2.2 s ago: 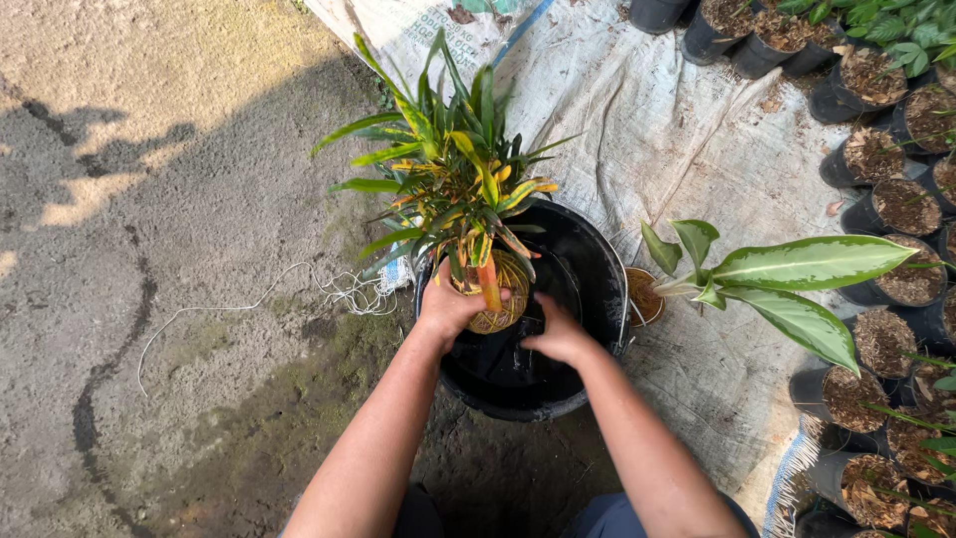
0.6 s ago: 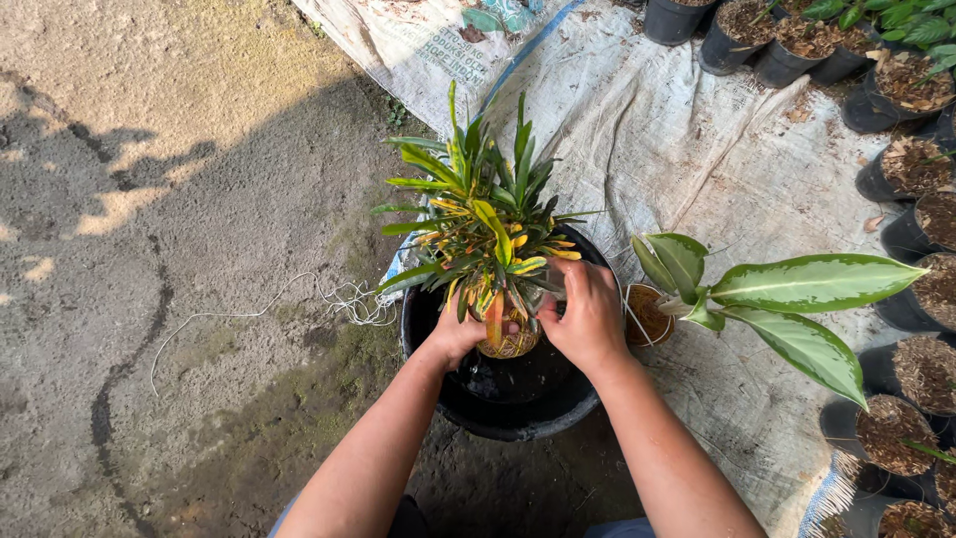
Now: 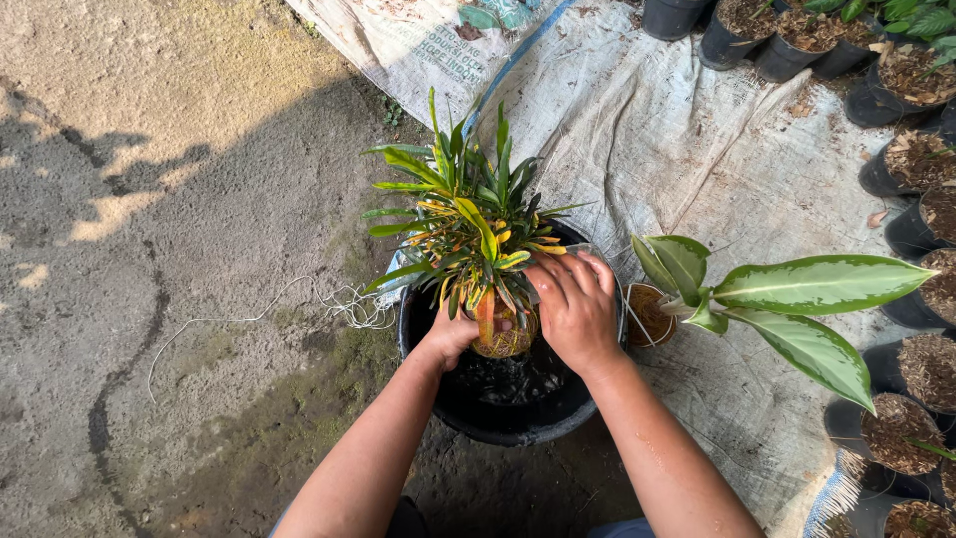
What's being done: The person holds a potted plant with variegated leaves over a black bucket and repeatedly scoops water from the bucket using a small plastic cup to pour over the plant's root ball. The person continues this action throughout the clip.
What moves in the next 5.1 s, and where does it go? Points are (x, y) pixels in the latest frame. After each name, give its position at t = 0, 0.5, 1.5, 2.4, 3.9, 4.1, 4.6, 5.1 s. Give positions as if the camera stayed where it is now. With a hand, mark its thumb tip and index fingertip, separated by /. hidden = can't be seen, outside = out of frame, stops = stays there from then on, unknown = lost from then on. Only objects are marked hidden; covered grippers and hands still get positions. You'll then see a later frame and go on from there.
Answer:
croton plant with twine-wrapped root ball: (478, 239) (456, 230) (464, 230) (465, 228) (441, 241) (445, 239) (454, 225) (464, 228)
small clear plastic cup: (553, 272) (546, 271) (533, 269) (531, 268) (518, 315) (531, 285) (524, 261) (523, 262)
left hand: (506, 329)/(502, 296) (488, 322)/(480, 287) (495, 324)/(491, 287) (498, 323)/(495, 292) (462, 338)/(466, 306) (472, 330)/(471, 300) (486, 316)/(478, 283) (492, 319)/(474, 273)
right hand: (543, 288)/(531, 266) (532, 324)/(530, 312) (541, 280)/(552, 235) (533, 279)/(524, 246) (509, 325)/(513, 304) (534, 294)/(536, 262) (528, 276)/(536, 233) (533, 276)/(535, 243)

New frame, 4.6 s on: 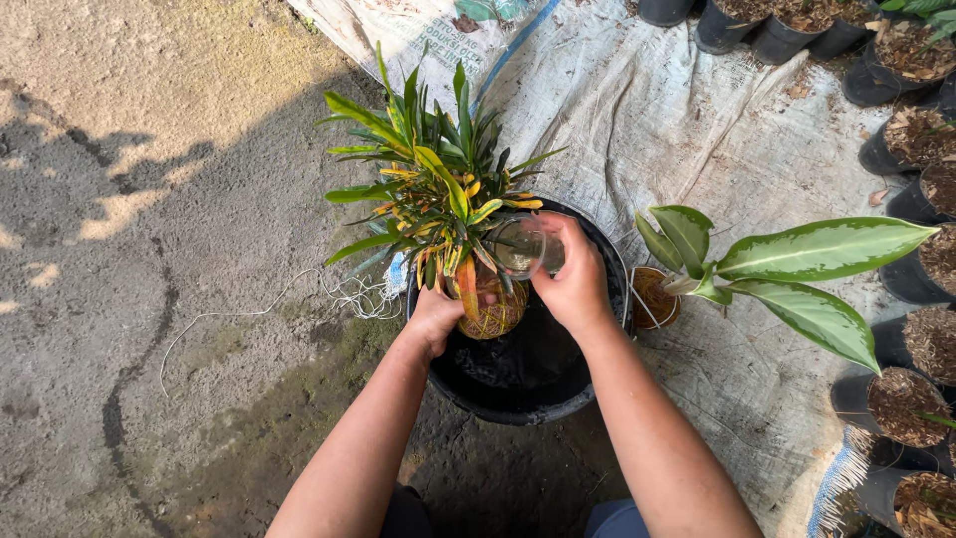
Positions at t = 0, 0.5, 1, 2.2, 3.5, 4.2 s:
croton plant with twine-wrapped root ball: (457, 215) (467, 218) (467, 217) (476, 218) (524, 240) (502, 235)
small clear plastic cup: (527, 247) (526, 247) (541, 243) (554, 270) (603, 239) hidden
left hand: (491, 304)/(482, 273) (497, 307)/(478, 263) (499, 306)/(482, 266) (493, 301)/(479, 270) (511, 318)/(489, 282) (504, 315)/(490, 272)
right hand: (531, 262)/(539, 219) (537, 262)/(538, 228) (534, 268)/(514, 230) (555, 272)/(566, 241) (630, 247)/(603, 192) (535, 320)/(530, 294)

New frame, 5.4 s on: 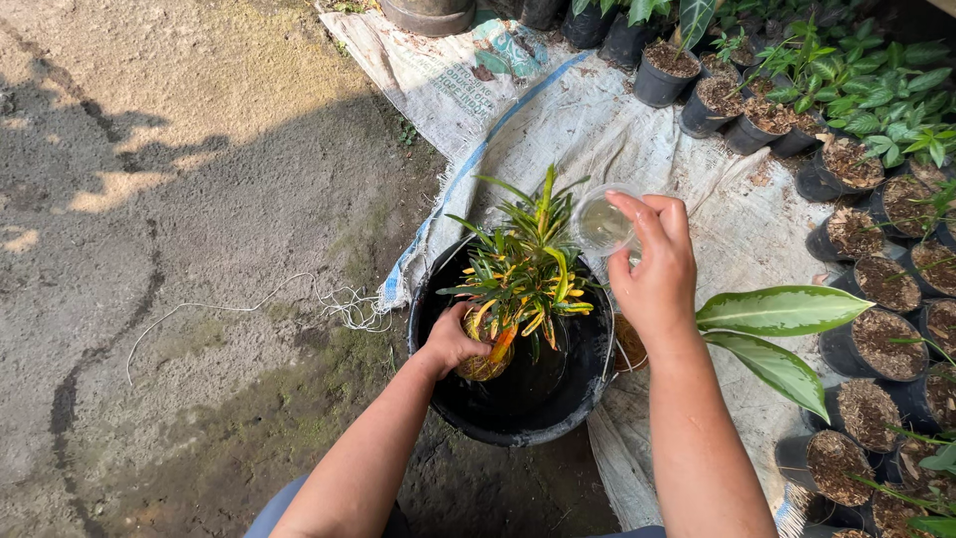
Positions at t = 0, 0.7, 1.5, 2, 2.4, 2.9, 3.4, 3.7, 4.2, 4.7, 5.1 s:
croton plant with twine-wrapped root ball: (518, 284) (534, 289) (488, 239) (463, 240) (471, 245) (483, 244) (481, 244) (479, 241) (478, 239) (458, 240) (459, 245)
small clear plastic cup: (605, 223) (576, 255) (544, 313) (533, 333) (550, 292) (542, 296) (547, 293) (548, 290) (551, 290) (519, 342) (535, 321)
left hand: (489, 351)/(477, 310) (505, 352)/(482, 312) (496, 318)/(479, 281) (473, 334)/(476, 314) (480, 335)/(481, 306) (492, 336)/(492, 298) (494, 336)/(490, 296) (496, 334)/(489, 291) (495, 333)/(486, 291) (480, 327)/(470, 288) (479, 335)/(472, 298)
right hand: (621, 246)/(611, 196) (592, 276)/(566, 233) (536, 352)/(529, 341) (523, 341)/(519, 324) (547, 316)/(568, 273) (533, 313)/(554, 285) (546, 309)/(563, 276) (542, 304)/(548, 274) (539, 300)/(537, 277) (530, 349)/(531, 321) (500, 352)/(497, 338)

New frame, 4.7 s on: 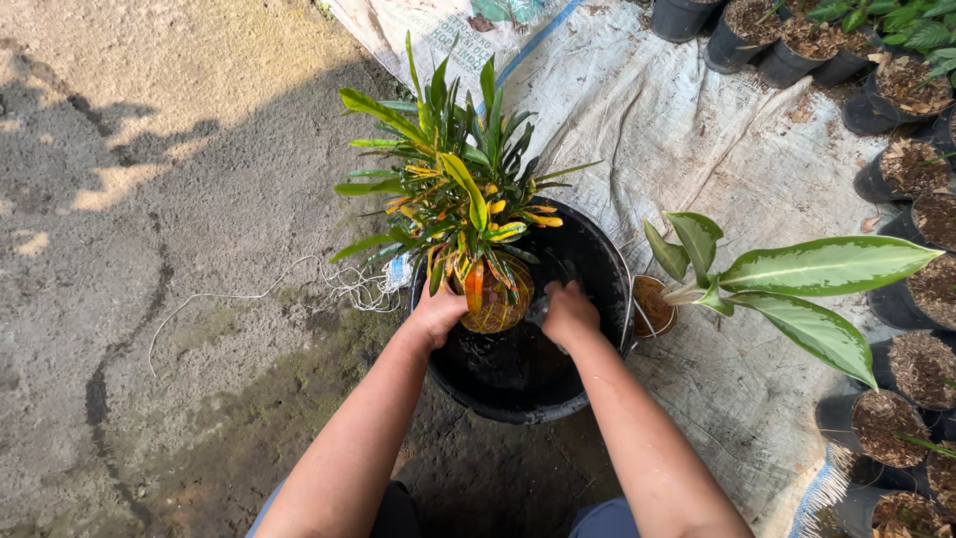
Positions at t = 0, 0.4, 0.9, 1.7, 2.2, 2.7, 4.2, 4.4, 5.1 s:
croton plant with twine-wrapped root ball: (465, 209) (466, 215) (445, 202) (493, 201) (506, 201) (504, 199) (472, 217) (488, 218) (491, 218)
small clear plastic cup: (538, 311) (552, 289) (575, 253) (565, 257) (567, 262) (565, 260) (559, 250) (564, 256) (562, 261)
left hand: (493, 299)/(481, 259) (492, 307)/(484, 269) (494, 287)/(475, 252) (508, 292)/(476, 252) (518, 291)/(484, 252) (517, 291)/(478, 252) (495, 312)/(494, 277) (504, 314)/(502, 274) (508, 310)/(502, 269)
right hand: (550, 317)/(549, 288) (519, 322)/(515, 308) (577, 276)/(586, 230) (559, 274)/(573, 224) (561, 274)/(566, 222) (561, 270)/(559, 226) (564, 269)/(577, 216) (554, 266)/(565, 223) (557, 266)/(567, 234)

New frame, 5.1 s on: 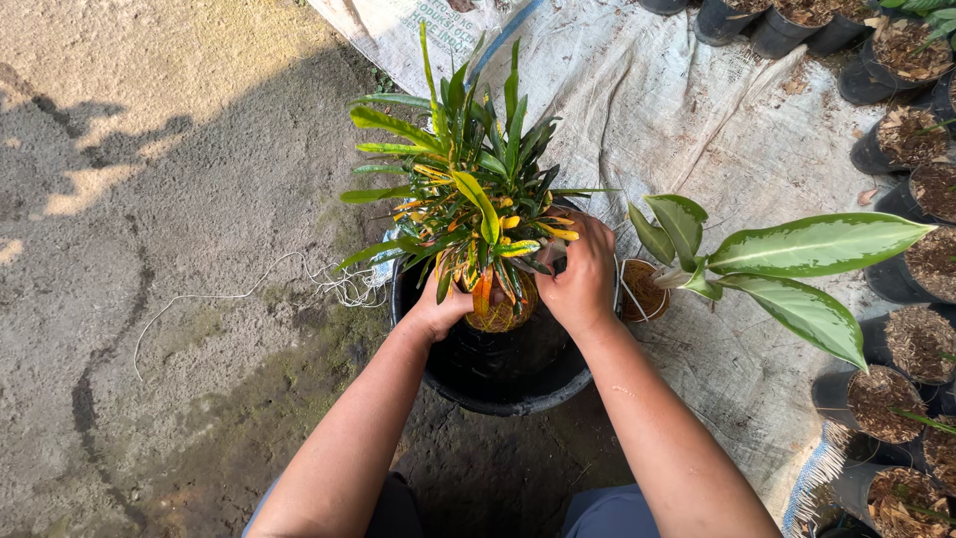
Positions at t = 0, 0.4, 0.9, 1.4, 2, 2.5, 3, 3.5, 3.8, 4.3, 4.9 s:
croton plant with twine-wrapped root ball: (476, 206) (472, 205) (470, 200) (476, 210) (449, 207) (444, 200) (442, 193) stops
small clear plastic cup: (550, 248) (543, 252) (543, 252) (528, 277) (516, 297) (544, 235) (523, 246) (517, 243) (514, 243) (514, 241) (522, 232)
left hand: (498, 300)/(491, 258) (500, 298)/(491, 256) (499, 295)/(488, 255) (483, 306)/(470, 254) (472, 303)/(463, 264) (472, 295)/(467, 262) (478, 290)/(470, 260) (479, 288)/(469, 254) stops
right hand: (545, 253)/(553, 220) (535, 260)/(543, 235) (542, 255)/(546, 226) (545, 286)/(549, 253) (496, 313)/(501, 288) (532, 263)/(558, 209) (510, 278)/(530, 217) (509, 273)/(523, 209) (509, 272)/(517, 209) (508, 267)/(511, 208) (519, 261)/(535, 197)

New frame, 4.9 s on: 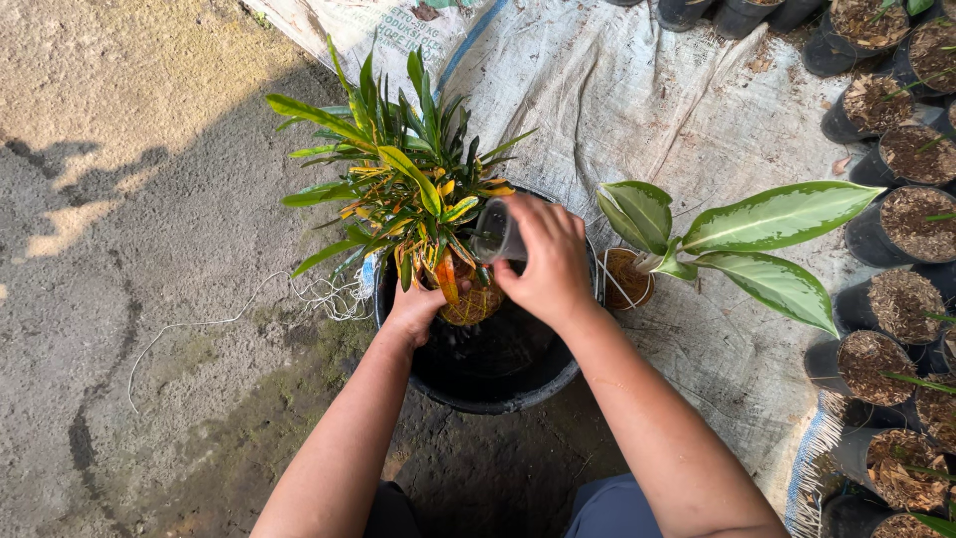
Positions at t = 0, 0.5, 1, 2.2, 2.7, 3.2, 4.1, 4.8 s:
small clear plastic cup: (500, 232) (501, 308) (514, 261) (500, 229) (494, 230) (496, 226) hidden (507, 248)
right hand: (501, 260)/(510, 196) (507, 320)/(508, 285) (505, 283)/(518, 240) (506, 242)/(511, 190) (497, 241)/(504, 203) (484, 252)/(478, 221) (513, 303)/(527, 267) (505, 268)/(515, 221)

